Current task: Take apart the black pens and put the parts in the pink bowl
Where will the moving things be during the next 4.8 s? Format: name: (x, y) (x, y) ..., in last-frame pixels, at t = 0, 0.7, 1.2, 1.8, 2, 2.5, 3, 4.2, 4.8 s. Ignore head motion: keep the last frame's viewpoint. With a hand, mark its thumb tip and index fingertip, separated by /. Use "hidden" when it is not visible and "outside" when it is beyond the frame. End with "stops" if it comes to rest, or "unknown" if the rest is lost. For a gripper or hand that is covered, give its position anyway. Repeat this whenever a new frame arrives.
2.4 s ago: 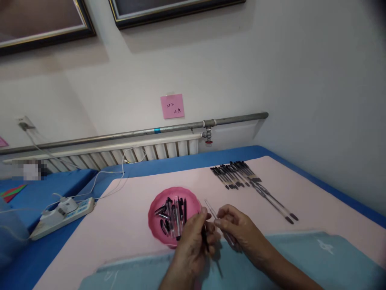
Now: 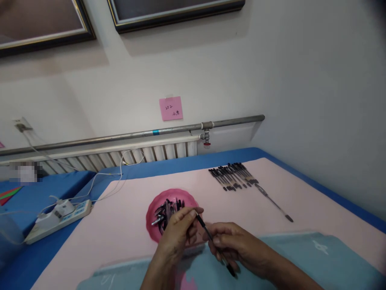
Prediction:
black pen: (214, 243) (213, 244) (211, 245) (215, 242) (213, 246) (214, 242) (211, 251) (219, 217) (220, 217)
left hand: (196, 209)/(201, 210) (194, 207)/(195, 209) (194, 208)/(195, 210) (194, 207)/(193, 215) (179, 201)/(177, 213) (193, 205)/(195, 215) unknown
right hand: (214, 242)/(207, 242) (209, 240)/(212, 244) (209, 235)/(210, 248) (210, 243)/(215, 241) (210, 249)/(214, 243) (209, 237)/(214, 242) (210, 249)/(213, 251) (219, 212)/(222, 215) (218, 212)/(221, 215)

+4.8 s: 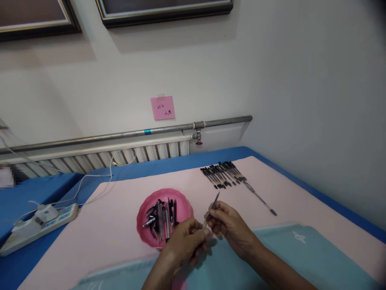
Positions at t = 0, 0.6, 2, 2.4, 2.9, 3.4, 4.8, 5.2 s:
black pen: (209, 214) (205, 230) hidden hidden hidden hidden hidden hidden
black pen: (261, 198) (261, 198) (253, 191) (246, 200) (215, 216) (205, 237) (206, 243) (204, 242)
left hand: (208, 224)/(206, 235) (193, 211)/(196, 213) unknown
right hand: (209, 209)/(211, 212) (204, 228)/(205, 231) (248, 196)/(245, 190) (250, 202)/(243, 198) (220, 215)/(211, 206) (210, 236)/(199, 228) (205, 242)/(203, 237) (201, 234)/(201, 242)

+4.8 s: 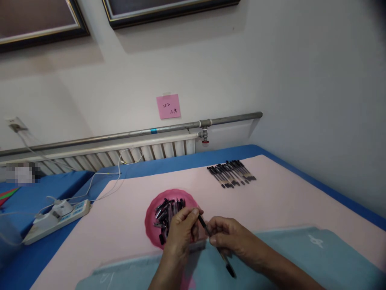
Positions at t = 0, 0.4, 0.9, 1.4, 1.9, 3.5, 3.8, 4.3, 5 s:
black pen: (216, 243) (214, 242) (212, 238) (214, 238) (208, 230) (219, 223) (210, 218) (212, 220) (227, 210)
black ink refill: hidden hidden hidden hidden hidden (161, 225) (193, 234) (205, 220) (212, 230)
right hand: (213, 241)/(211, 237) (209, 233)/(209, 242) (209, 227)/(210, 235) (209, 228)/(210, 236) (211, 232)/(214, 234) (220, 220)/(221, 226) (207, 226)/(215, 230) (209, 227)/(217, 233) (224, 203)/(209, 203)

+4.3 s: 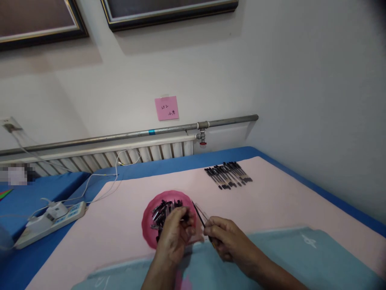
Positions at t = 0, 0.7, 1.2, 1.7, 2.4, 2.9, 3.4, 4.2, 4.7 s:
black pen: (208, 221) (223, 211) (217, 216) (217, 216) (216, 214) (206, 235) (169, 217) hidden hidden
black ink refill: (201, 221) (208, 231) (203, 228) (206, 231) (201, 228) (191, 223) hidden hidden hidden
black pen: hidden hidden hidden hidden hidden hidden (214, 180) (213, 184) (185, 214)
left hand: (188, 205)/(187, 209) (228, 236)/(223, 228) (213, 218)/(216, 231) (212, 217)/(218, 236) (214, 221)/(213, 231) (203, 214)/(200, 222) (167, 201)/(167, 203) (164, 206)/(166, 200) (171, 197)/(172, 203)
right hand: (205, 228)/(214, 234) (221, 204)/(206, 204) (216, 207)/(216, 215) (215, 209)/(213, 215) (216, 209)/(212, 214) (204, 235)/(207, 239) (224, 190)/(220, 189) (219, 189)/(215, 188) (201, 220)/(198, 223)

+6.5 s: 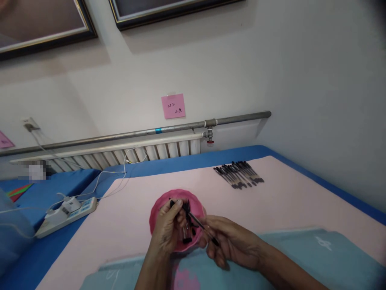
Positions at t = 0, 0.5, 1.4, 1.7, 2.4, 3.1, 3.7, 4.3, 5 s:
black pen: (201, 226) (203, 227) (211, 210) (203, 209) (203, 208) (203, 208) (195, 224) (204, 225) (190, 215)
black ink refill: hidden hidden (163, 207) (193, 217) (193, 217) hidden hidden hidden hidden
left hand: (183, 200)/(184, 202) (184, 200)/(185, 202) (151, 195)/(150, 201) (181, 198)/(183, 206) (192, 204)/(191, 210) (179, 204)/(182, 203) (167, 197)/(165, 208) (196, 206)/(200, 207) (183, 199)/(181, 212)
right hand: (205, 222)/(202, 230) (205, 225)/(206, 230) (216, 209)/(221, 213) (208, 211)/(208, 209) (207, 213)/(208, 212) (208, 213)/(207, 215) (203, 227)/(202, 232) (203, 221)/(204, 229) (197, 231)/(206, 238)

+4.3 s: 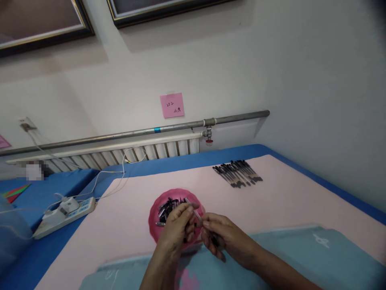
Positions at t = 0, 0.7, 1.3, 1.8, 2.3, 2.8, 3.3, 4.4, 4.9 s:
black pen: (204, 224) (190, 214) (189, 212) (182, 213) (177, 208) hidden hidden hidden hidden
black pen: hidden hidden hidden hidden hidden (224, 177) (222, 180) (207, 216) (203, 227)
left hand: (196, 205)/(199, 206) (183, 198)/(180, 211) (182, 198)/(179, 211) unknown
right hand: (202, 220)/(203, 228) (196, 230)/(205, 237) (200, 217)/(198, 232) (202, 227)/(202, 233) (209, 203)/(208, 207) (227, 183)/(229, 183) (229, 185)/(227, 188) (218, 227)/(218, 229) (216, 240)/(215, 242)

